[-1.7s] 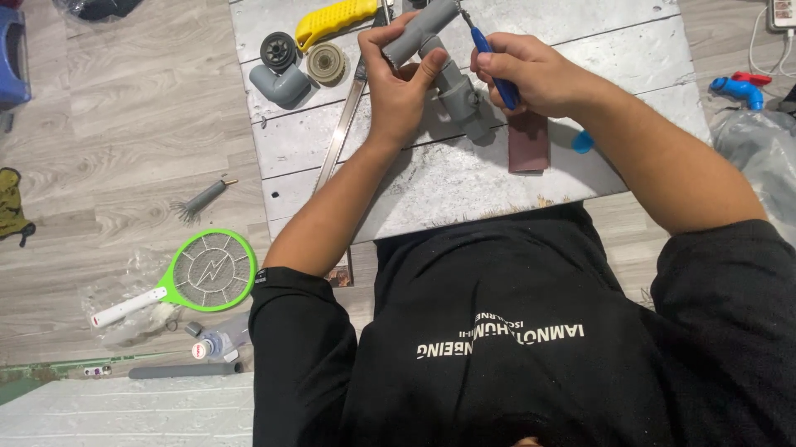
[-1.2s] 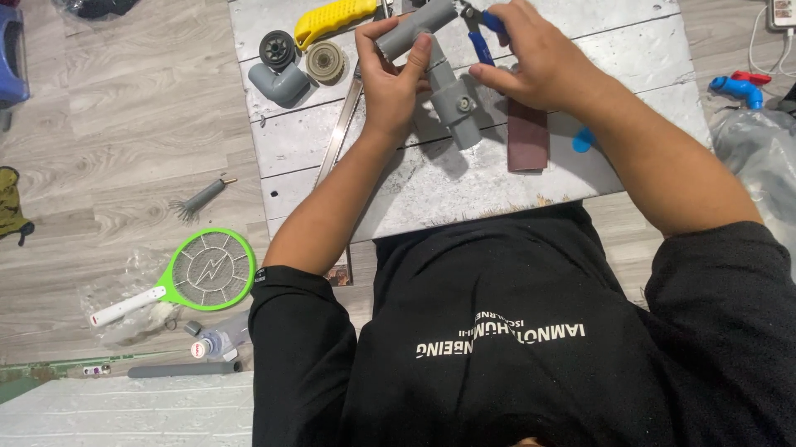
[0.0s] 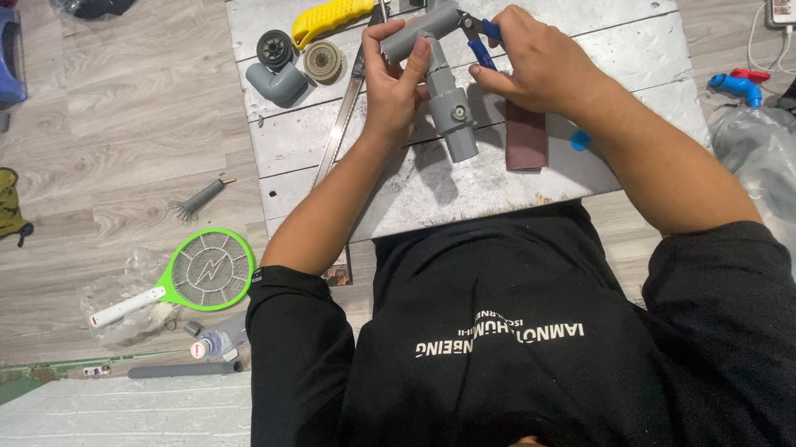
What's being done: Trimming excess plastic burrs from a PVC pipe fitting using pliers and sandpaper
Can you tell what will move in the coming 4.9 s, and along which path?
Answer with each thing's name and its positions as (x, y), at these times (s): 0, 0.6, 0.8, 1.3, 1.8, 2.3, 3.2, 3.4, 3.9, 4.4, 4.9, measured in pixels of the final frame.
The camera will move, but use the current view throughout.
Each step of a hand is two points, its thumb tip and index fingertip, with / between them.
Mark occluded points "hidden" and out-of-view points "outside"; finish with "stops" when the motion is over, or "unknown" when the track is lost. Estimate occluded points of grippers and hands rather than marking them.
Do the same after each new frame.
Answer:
gray PVC T-shaped pipe: (423, 31) (425, 33) (424, 32) (423, 32) (421, 32) (419, 31) (423, 32) (424, 32) (443, 45) (427, 31) (426, 31)
gray PVC valve fitting: (451, 114) (464, 109) (464, 108) (462, 108) (460, 107) (459, 104) (460, 106) (461, 105) (469, 122) (434, 113) (437, 114)
blue-handled cutting pliers: (483, 40) (481, 43) (482, 42) (481, 44) (482, 45) (482, 44) (489, 58) (487, 59) (504, 44) (493, 37) (489, 44)
left hand: (423, 44)/(404, 28) (428, 47)/(406, 34) (429, 48)/(405, 34) (426, 47)/(402, 32) (425, 45)/(401, 31) (426, 44)/(400, 30) (432, 49)/(401, 30) (434, 52)/(404, 29) (450, 64)/(422, 43) (423, 39)/(410, 24) (422, 39)/(408, 24)
right hand: (474, 70)/(499, 38) (467, 71)/(495, 47) (467, 72)/(492, 51) (466, 73)/(489, 51) (466, 71)/(488, 54) (465, 68)/(491, 57) (477, 75)/(483, 69) (474, 79)/(481, 71) (501, 58)/(498, 65) (484, 80)/(506, 35) (482, 82)/(507, 44)

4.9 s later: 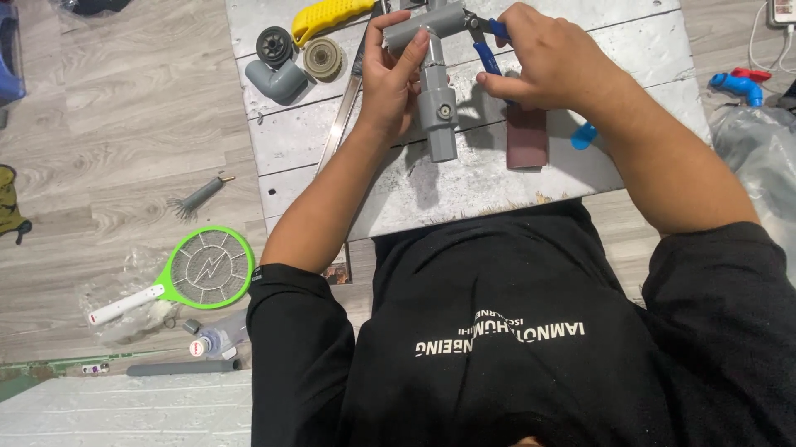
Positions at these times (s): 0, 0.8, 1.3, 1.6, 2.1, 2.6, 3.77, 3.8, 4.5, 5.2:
gray PVC T-shaped pipe: (427, 27) (427, 30) (426, 31) (427, 31) (428, 31) (435, 48) (444, 64) (444, 64) (447, 72) (431, 29)
gray PVC valve fitting: (438, 112) (431, 110) (432, 108) (433, 108) (424, 105) (397, 99) (389, 96) (389, 96) (394, 97) (412, 104)
blue-handled cutting pliers: (490, 41) (494, 39) (494, 39) (495, 38) (499, 40) (504, 42) (501, 62) (501, 62) (498, 65) (496, 41)
left hand: (423, 35)/(408, 20) (423, 37)/(410, 20) (422, 38)/(407, 21) (421, 37)/(407, 22) (419, 35)/(411, 20) (423, 35)/(422, 29) (431, 44)/(434, 49) (434, 41)/(435, 51) (437, 48)/(435, 57) (417, 30)/(416, 19)
right hand: (483, 79)/(508, 41) (489, 67)/(520, 38) (489, 67)/(520, 40) (493, 61)/(521, 42) unknown

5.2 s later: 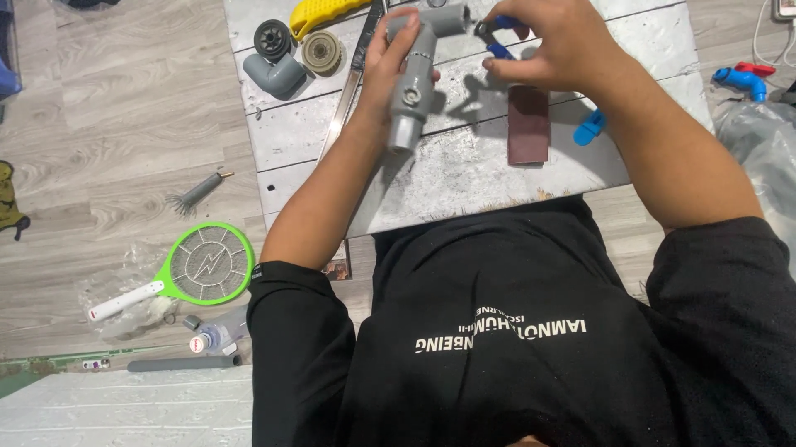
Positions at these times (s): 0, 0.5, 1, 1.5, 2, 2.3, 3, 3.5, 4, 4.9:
gray PVC valve fitting: (412, 99) (449, 105) (465, 100) (467, 104) (465, 98) (465, 97) (467, 99) (471, 97) (471, 92) (456, 153)
blue-handled cutting pliers: (498, 35) (498, 33) (496, 37) (497, 40) (497, 32) (499, 25) (496, 30) (487, 41) (506, 28) (509, 20)
left hand: (418, 23)/(416, 12) (423, 29)/(407, 10) (435, 37)/(410, 24) (440, 43)/(414, 29) (436, 38)/(411, 25) (437, 36)/(410, 23) (440, 41)/(412, 25) (442, 45)/(410, 28) (441, 42)/(410, 26) (437, 34)/(414, 29)
right hand: (492, 64)/(494, 25) (484, 75)/(485, 18) (479, 74)/(496, 41) (482, 70)/(512, 60) (484, 59)/(510, 52) (496, 43)/(516, 19) (481, 61)/(492, 27) (476, 58)/(497, 51) (479, 53)/(505, 47) (490, 43)/(505, 6)

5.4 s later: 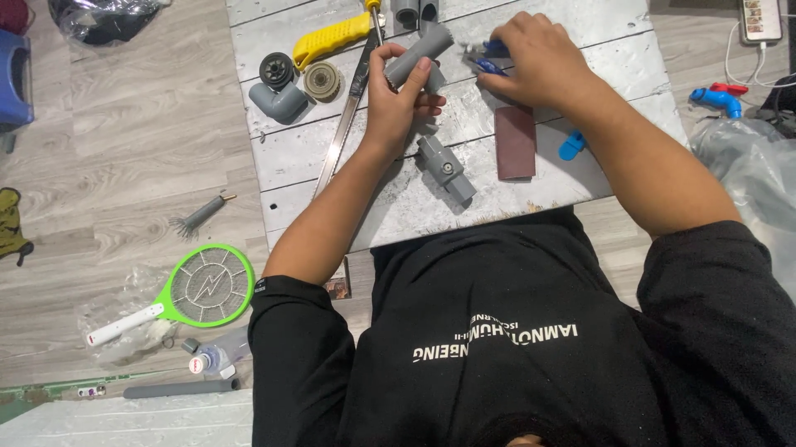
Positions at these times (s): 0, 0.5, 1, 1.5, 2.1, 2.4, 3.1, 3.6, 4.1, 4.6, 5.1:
gray PVC T-shaped pipe: (420, 55) (434, 68) (439, 71) (438, 73) (436, 74) (433, 73) (403, 45) (409, 44) (415, 43) (411, 52) (448, 67)
folded maroon sandpaper: (515, 143) (515, 143) (515, 143) (515, 143) (515, 143) (515, 143) (515, 144) (494, 141) (477, 77) (486, 45) (488, 52)
left hand: (428, 62)/(408, 58) (444, 75)/(421, 65) (447, 79)/(428, 65) (446, 79)/(426, 66) (443, 84)/(424, 66) (442, 81)/(420, 66) (419, 57)/(389, 41) (417, 57)/(398, 41) (412, 57)/(409, 40) (414, 62)/(409, 43) (451, 83)/(442, 56)
right hand: (480, 77)/(494, 40) (475, 56)/(477, 56) (482, 59)/(482, 57) (478, 68)/(480, 68) (480, 73)/(478, 70) (478, 70)/(478, 66) (515, 153)/(468, 117) (507, 135)/(494, 124) (485, 76)/(482, 63) (495, 42)/(495, 45) (472, 61)/(461, 70)

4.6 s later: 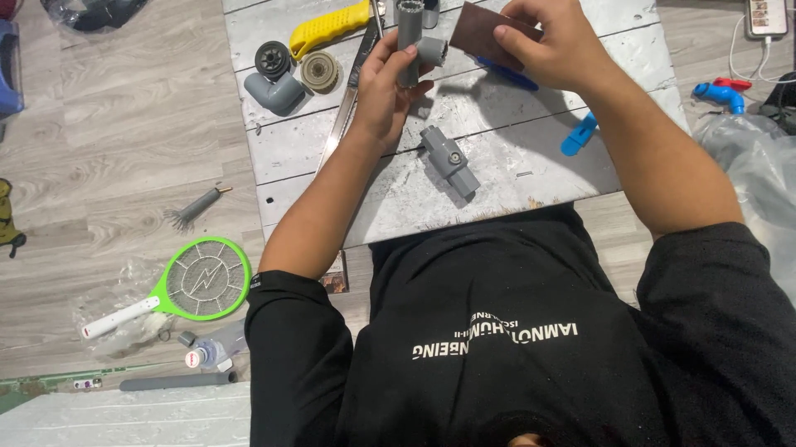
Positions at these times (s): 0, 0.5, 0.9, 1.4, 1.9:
gray PVC T-shaped pipe: (412, 41) (451, 57) (461, 80) (454, 80) (420, 62)
folded maroon sandpaper: (490, 35) (493, 42) (495, 49) (495, 47) (475, 53)
left hand: (415, 52)/(410, 32) (454, 74)/(444, 45) (466, 102)/(457, 67) (464, 101)/(459, 76) (429, 80)/(418, 53)
right hand: (499, 31)/(499, 35) (476, 51)/(463, 61) (491, 43)/(471, 80) (486, 53)/(501, 97) (473, 32)/(468, 46)

